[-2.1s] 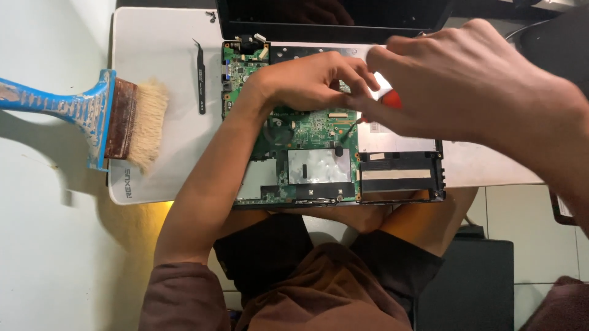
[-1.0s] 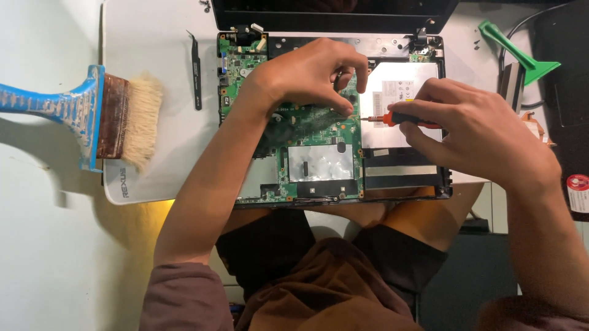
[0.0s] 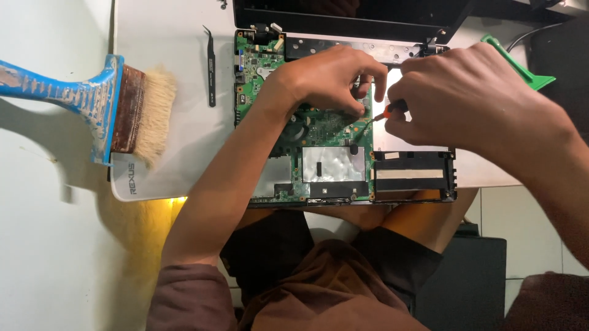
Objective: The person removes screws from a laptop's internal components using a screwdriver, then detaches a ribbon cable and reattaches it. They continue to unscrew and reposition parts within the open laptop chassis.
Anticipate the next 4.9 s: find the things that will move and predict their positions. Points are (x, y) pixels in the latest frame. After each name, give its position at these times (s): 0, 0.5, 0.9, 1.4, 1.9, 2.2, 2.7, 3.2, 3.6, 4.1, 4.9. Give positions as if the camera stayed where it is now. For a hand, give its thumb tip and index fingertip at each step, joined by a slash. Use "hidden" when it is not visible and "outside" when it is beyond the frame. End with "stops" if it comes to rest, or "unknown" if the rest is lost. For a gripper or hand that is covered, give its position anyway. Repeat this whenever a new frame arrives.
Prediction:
orange and black screwdriver: (395, 109) (402, 107) (397, 112) (395, 113) (393, 114) (394, 108) (388, 113) (384, 117) (384, 116) (374, 122) (391, 116)
left hand: (351, 115)/(373, 101) (357, 118)/(381, 109) (356, 112)/(376, 106) (356, 111)/(376, 103) (354, 109)/(378, 102) (354, 111)/(372, 103) (362, 118)/(370, 103) (362, 122)/(371, 115) (360, 121)/(369, 115) (367, 135)/(365, 109) (360, 103)/(370, 109)
right hand: (400, 110)/(419, 105) (406, 119)/(413, 104) (401, 119)/(405, 105) (398, 121)/(401, 104) (401, 115)/(395, 102) (399, 112)/(406, 98) (398, 103)/(410, 101) (391, 108)/(408, 108) (388, 117)/(396, 107) (407, 119)/(380, 100) (393, 120)/(390, 105)

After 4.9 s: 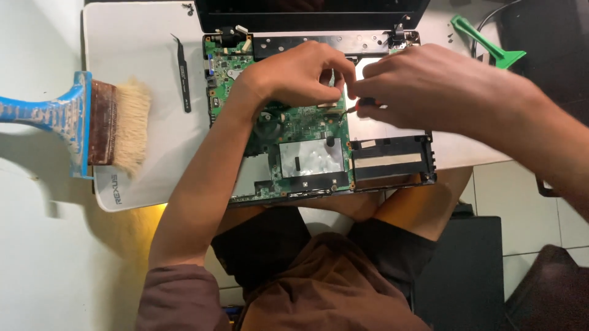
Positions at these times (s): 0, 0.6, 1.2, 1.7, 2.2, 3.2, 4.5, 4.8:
orange and black screwdriver: (366, 103) (356, 109) (371, 97) (475, 27) (441, 42) (438, 37) (429, 24) (432, 39)
left hand: (334, 93)/(346, 98) (331, 98)/(332, 97) (323, 81)/(334, 84) (343, 92)/(353, 67) (371, 155)/(372, 102) (325, 143)/(324, 86) (249, 192)/(243, 153) (264, 195)/(260, 182)
right hand: (368, 108)/(365, 92) (365, 110)/(371, 102) (367, 112)/(389, 98) (458, 15)/(470, 22) (433, 33)/(440, 32) (427, 34)/(434, 23) (429, 20)/outside (439, 14)/outside

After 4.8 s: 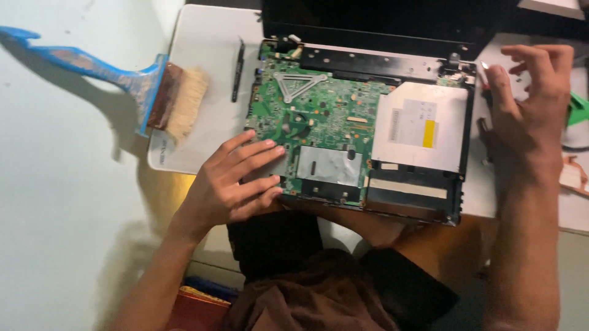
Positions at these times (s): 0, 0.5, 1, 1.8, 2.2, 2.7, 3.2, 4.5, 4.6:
orange and black screwdriver: (487, 90) (516, 116) (509, 109) (493, 101) (481, 102) stops
black curved tweezers: (238, 71) (238, 71) (238, 71) (238, 71) (238, 71) (238, 71) (227, 90) (224, 109) (224, 122)
left hand: (278, 189)/(277, 177) (406, 205)/(426, 155) (359, 162)/(371, 113) (328, 157)/(336, 114) (327, 156)/(333, 118) (316, 149)/(321, 115) (303, 142)/(303, 117) (303, 143)/(299, 117) (298, 139)/(291, 133)
right hand: (497, 67)/(506, 52) (561, 74)/(555, 56) (489, 111)/(495, 111) (483, 93)/(487, 93) (586, 109)/(532, 105) (483, 119)/(465, 133) (224, 78)/(217, 68) (251, 101)/(235, 94) (230, 105)/(215, 106)

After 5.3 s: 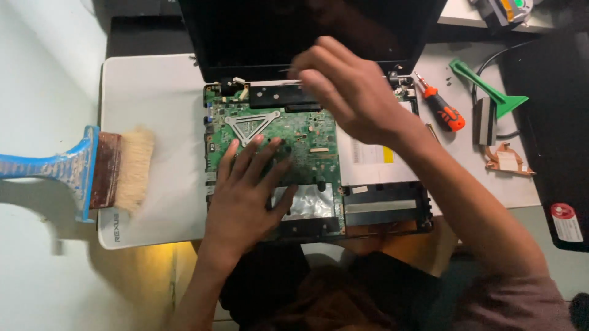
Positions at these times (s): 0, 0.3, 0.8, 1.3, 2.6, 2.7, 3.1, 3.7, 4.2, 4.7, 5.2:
black curved tweezers: (296, 67) (441, 65) (424, 64) (427, 68) (424, 64) (425, 60) (424, 71) (422, 86) (422, 121) stops
left hand: (292, 187)/(288, 157) (315, 205)/(327, 159) (362, 137)/(360, 125) (377, 89)/(388, 78) (372, 83)/(371, 83) (369, 81)/(369, 81) (374, 72)/(372, 83) (375, 61)/(365, 86) (371, 55)/(367, 92) (384, 65)/(367, 97) (381, 73)/(367, 97)
right hand: (305, 79)/(297, 77) (429, 62)/(435, 59) (446, 64)/(436, 70) (442, 66)/(437, 74) (430, 63)/(432, 64) (427, 53)/(432, 60) (449, 53)/(456, 71) (431, 78)/(441, 87) (479, 110)/(473, 131) (504, 149)/(493, 160) outside/(522, 11)

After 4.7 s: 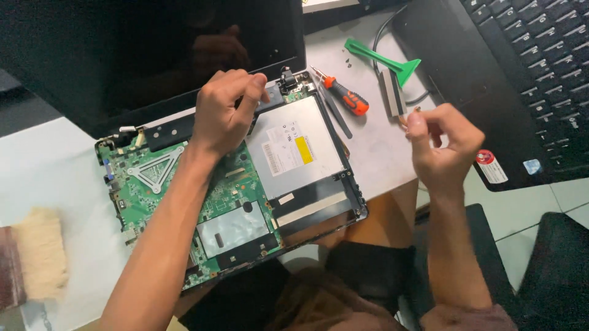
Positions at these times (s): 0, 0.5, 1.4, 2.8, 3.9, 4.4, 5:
small green circuit board with orange ribbon cable: hidden outside (358, 79) (289, 83) (285, 103) (285, 99) (275, 111)
left hand: (261, 72)/(267, 105) (265, 80)/(269, 104) (274, 92)/(272, 101) (278, 100)/(275, 83) (199, 102)/(225, 78) (170, 97)/(193, 95) (187, 163)/(203, 154)
right hand: (413, 112)/(409, 126) outside (411, 43)/(423, 42) (288, 92)/(292, 84) (289, 125)/(278, 82) (284, 116)/(283, 67) (272, 112)/(276, 90)

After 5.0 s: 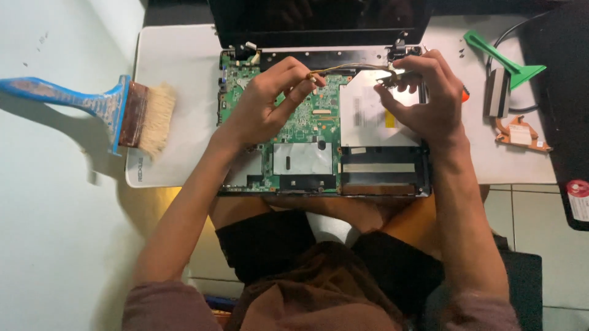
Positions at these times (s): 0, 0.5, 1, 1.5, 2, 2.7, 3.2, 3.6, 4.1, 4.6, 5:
small green circuit board with orange ribbon cable: (394, 77) (416, 152) (420, 160) (406, 160) (408, 152) (420, 141) (419, 128) (415, 124) (425, 125) (435, 168) (426, 195)
left hand: (313, 86)/(322, 88) (310, 167)/(327, 149) (324, 168)/(336, 156) (334, 170)/(344, 161) (337, 171)/(346, 161) (334, 167)/(330, 167) (333, 169)/(333, 166) (336, 170)/(334, 170) (329, 191)/(326, 176) (333, 191)/(331, 179) (333, 193)/(327, 178)
right hand: (380, 86)/(398, 63) (412, 131)/(410, 127) (410, 159)/(414, 138) (395, 141)/(395, 137) (388, 129)/(391, 131) (403, 124)/(402, 119) (396, 127)/(398, 118) (396, 129)/(395, 120) (397, 128)/(407, 104) (358, 146)/(351, 160) (336, 165)/(337, 166)

